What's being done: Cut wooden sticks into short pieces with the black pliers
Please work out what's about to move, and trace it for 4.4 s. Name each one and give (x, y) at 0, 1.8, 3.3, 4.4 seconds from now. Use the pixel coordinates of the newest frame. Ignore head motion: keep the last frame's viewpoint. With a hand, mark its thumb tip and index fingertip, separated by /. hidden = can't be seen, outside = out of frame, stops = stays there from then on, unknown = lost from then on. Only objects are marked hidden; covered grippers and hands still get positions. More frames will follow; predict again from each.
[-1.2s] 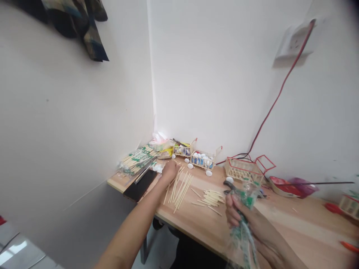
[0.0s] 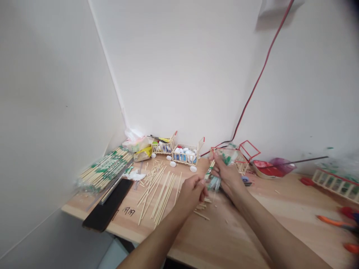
bunch of clear and green plastic wrappers: (224, 166) (218, 192) (220, 186) (220, 184)
pair of wooden chopsticks: hidden hidden (136, 150) (209, 174)
left hand: (206, 181)/(207, 188) (118, 165)/(119, 164) (139, 153)/(138, 156) (206, 188)/(206, 202)
right hand: (213, 152)/(211, 160) (206, 167)/(209, 176) (209, 165)/(204, 168) (207, 166)/(204, 178)

